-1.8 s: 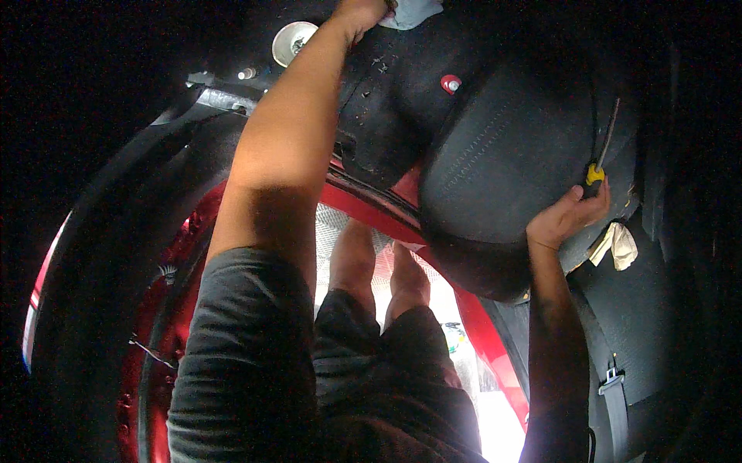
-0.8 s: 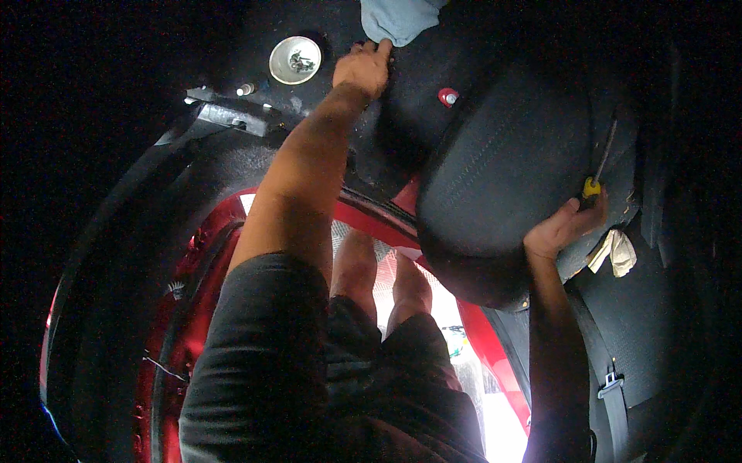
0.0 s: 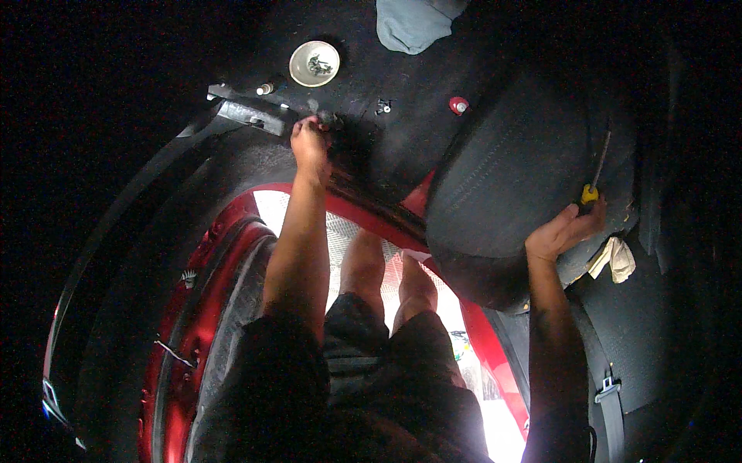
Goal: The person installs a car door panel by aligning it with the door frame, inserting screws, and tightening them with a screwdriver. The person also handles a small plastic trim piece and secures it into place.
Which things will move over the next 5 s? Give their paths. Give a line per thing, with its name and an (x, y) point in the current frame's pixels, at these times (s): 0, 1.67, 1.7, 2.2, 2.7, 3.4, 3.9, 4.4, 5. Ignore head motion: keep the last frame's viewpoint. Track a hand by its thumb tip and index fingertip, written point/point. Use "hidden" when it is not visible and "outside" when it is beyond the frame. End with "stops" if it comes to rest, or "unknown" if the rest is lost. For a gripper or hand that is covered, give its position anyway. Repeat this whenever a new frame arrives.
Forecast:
yellow and black screwdriver: (590, 191) (393, 416) (388, 419) (378, 439) (375, 451) (353, 453) outside (301, 460) outside
small metal screw: hidden (332, 417) (326, 422) (327, 445) (324, 434) (291, 412) (253, 438) (232, 458) (225, 454)
left hand: (314, 121)/(320, 116) (314, 421)/(317, 419) (314, 425)/(317, 424) (319, 447)/(316, 444) (317, 437)/(318, 432) (290, 416)/(292, 410) (259, 443)/(252, 432) (262, 459)/(222, 444) (253, 452)/(225, 439)
right hand: (573, 204)/(601, 195) (410, 421)/(398, 410) (407, 425)/(395, 414) (396, 445)/(384, 434) (394, 456)/(387, 449) (377, 455)/(363, 451) outside outside outside

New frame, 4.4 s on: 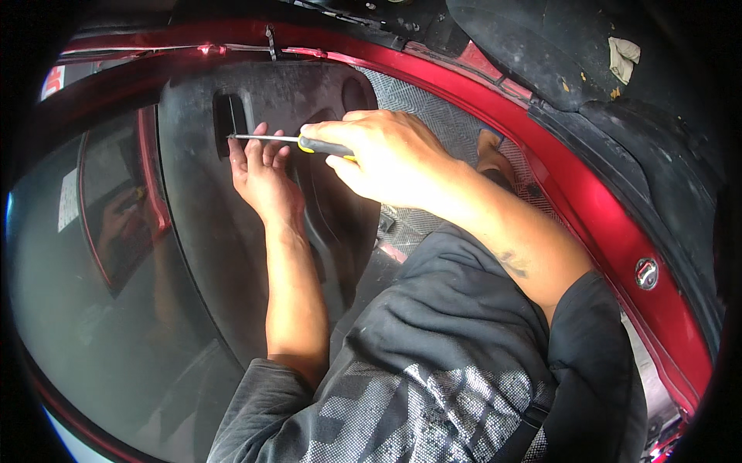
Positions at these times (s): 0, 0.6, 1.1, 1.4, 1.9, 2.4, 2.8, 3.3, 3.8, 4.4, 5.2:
yellow and black screwdriver: (300, 140) (270, 114) (286, 112) (288, 103) (291, 105) (297, 105) (296, 100) (292, 105) (287, 107) stops
left hand: (259, 140)/(234, 138) (259, 129)/(245, 119) (246, 126)/(261, 109) (247, 120)/(259, 110) (243, 116)/(260, 109) (252, 113)/(264, 102) (253, 112)/(262, 109) (244, 114)/(258, 105) stops
right hand: (340, 160)/(319, 136) (305, 108)/(281, 92) (286, 97)/(290, 108) (337, 106)/(324, 79) (332, 99)/(338, 87) (341, 103)/(361, 90) (337, 103)/(355, 86) (328, 99)/(347, 87) (307, 105)/(324, 77) (314, 84)/(346, 91) (311, 111)/(331, 73)

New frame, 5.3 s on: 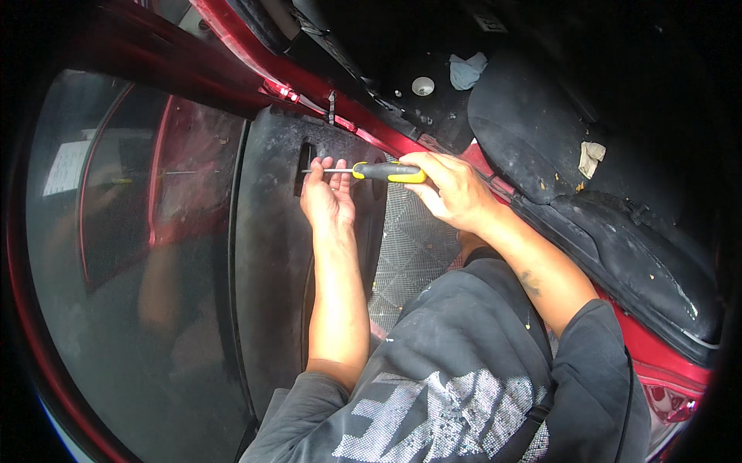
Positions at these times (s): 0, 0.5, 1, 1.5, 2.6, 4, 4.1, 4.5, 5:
yellow and black screwdriver: (362, 171) (361, 171) (359, 175) (360, 169) (360, 173) (549, 164) (552, 159) (531, 109) (536, 126)
left hand: (314, 163)/(318, 158) (326, 162)/(326, 163) (319, 167)/(320, 164) (318, 163)/(320, 163) (317, 164)/(323, 167) (339, 176)/(315, 164) (341, 186)/(315, 172) (426, 152)/(424, 154) (456, 120)/(451, 113)
right hand: (401, 185)/(409, 158) (403, 177)/(408, 161) (403, 170)/(414, 175) (401, 180)/(405, 159) (397, 182)/(406, 182) (541, 201)/(533, 192) (532, 181)/(531, 174) (523, 121)/(539, 120) (526, 133)/(539, 127)

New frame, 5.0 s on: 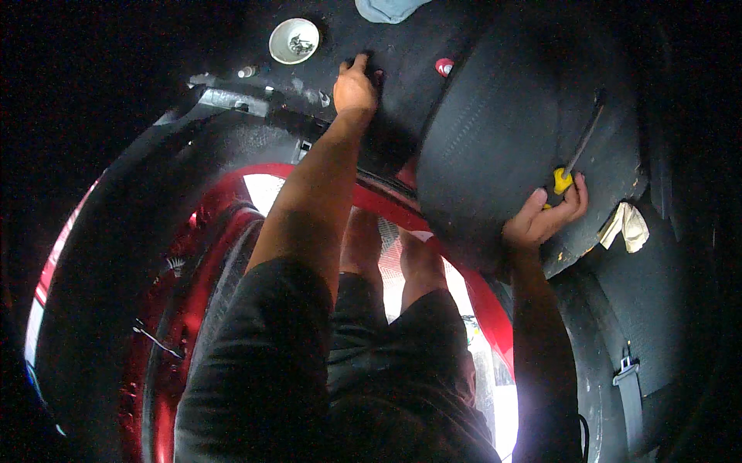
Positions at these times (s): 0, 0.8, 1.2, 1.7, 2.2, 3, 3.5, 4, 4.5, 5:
yellow and black screwdriver: (565, 176) (564, 182) (565, 182) (566, 181) (566, 181) (551, 187) (547, 183) (551, 191) (560, 179) (562, 137)
flat black plastic piece: hidden hidden hidden hidden hidden outside outside outside (372, 38) (350, 261)
left hand: (379, 76)/(367, 62) (377, 90)/(374, 91) (382, 94)/(380, 92) (379, 94)/(379, 90) (303, 100)/(304, 104) (376, 6)/(351, 20) unknown
right hand: (541, 188)/(569, 177) (542, 192)/(571, 181) (541, 193)/(572, 182) (542, 191)/(569, 181) (543, 192)/(570, 181) (532, 196)/(560, 182) (540, 190)/(561, 180) (534, 196)/(559, 182) (543, 189)/(566, 177) (540, 168)/(570, 156)

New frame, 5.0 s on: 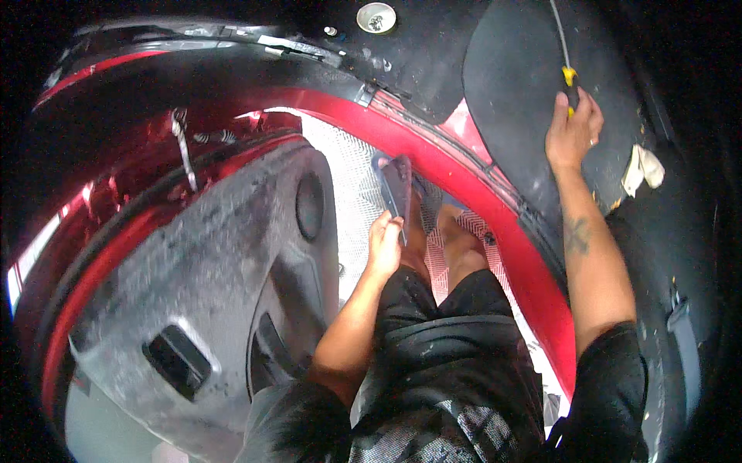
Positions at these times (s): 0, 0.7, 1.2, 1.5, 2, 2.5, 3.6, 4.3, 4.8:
yellow and black screwdriver: (569, 73) (431, 364) (458, 389) (518, 374) (541, 344) (543, 354) (538, 357) (526, 360) (506, 377)
red rear car door: (191, 318) (191, 318) (191, 318) (191, 318) (190, 352) (212, 372) (607, 256) stops
left hand: (398, 219)/(403, 223) (428, 381)/(425, 376) (410, 403)/(412, 399) (306, 436)/(310, 424) outside outside (477, 437)/(483, 435) (412, 452)/(421, 453) (341, 422)/(345, 421)
right hand: (558, 97)/(580, 92) (418, 385)/(430, 364) (464, 400)/(468, 387) (516, 387)/(523, 375) (538, 355)/(540, 348) (538, 366)/(544, 355) (531, 369)/(536, 361) (519, 374)/(525, 364) (494, 391)/(505, 383)

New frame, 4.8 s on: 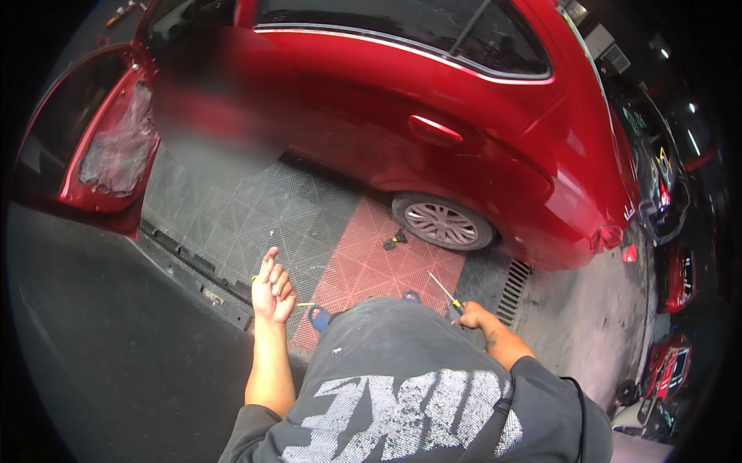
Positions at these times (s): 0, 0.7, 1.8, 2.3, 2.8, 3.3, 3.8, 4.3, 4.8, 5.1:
yellow and black screwdriver: (454, 301) (400, 272) (256, 153) (234, 112) (243, 90) (272, 56) (234, 101) (230, 123) (222, 131) (212, 142)
left hand: (272, 260)/(277, 248) (190, 274)/(192, 265) (151, 190)/(155, 193) (124, 144)/(129, 144) (142, 116)/(146, 114) (156, 105)/(159, 105) (168, 82)/(172, 80) (192, 77)/(195, 78) (234, 65)/(236, 66) (253, 69)/(256, 69)
right hand: (455, 326)/(462, 317) (410, 290)/(415, 284) (256, 164)/(265, 160) (226, 127)/(234, 123) (233, 98)/(243, 96) (261, 64)/(273, 64) (228, 105)/(239, 104) (219, 130)/(231, 127) (212, 136)/(221, 136) (204, 145)/(211, 144)

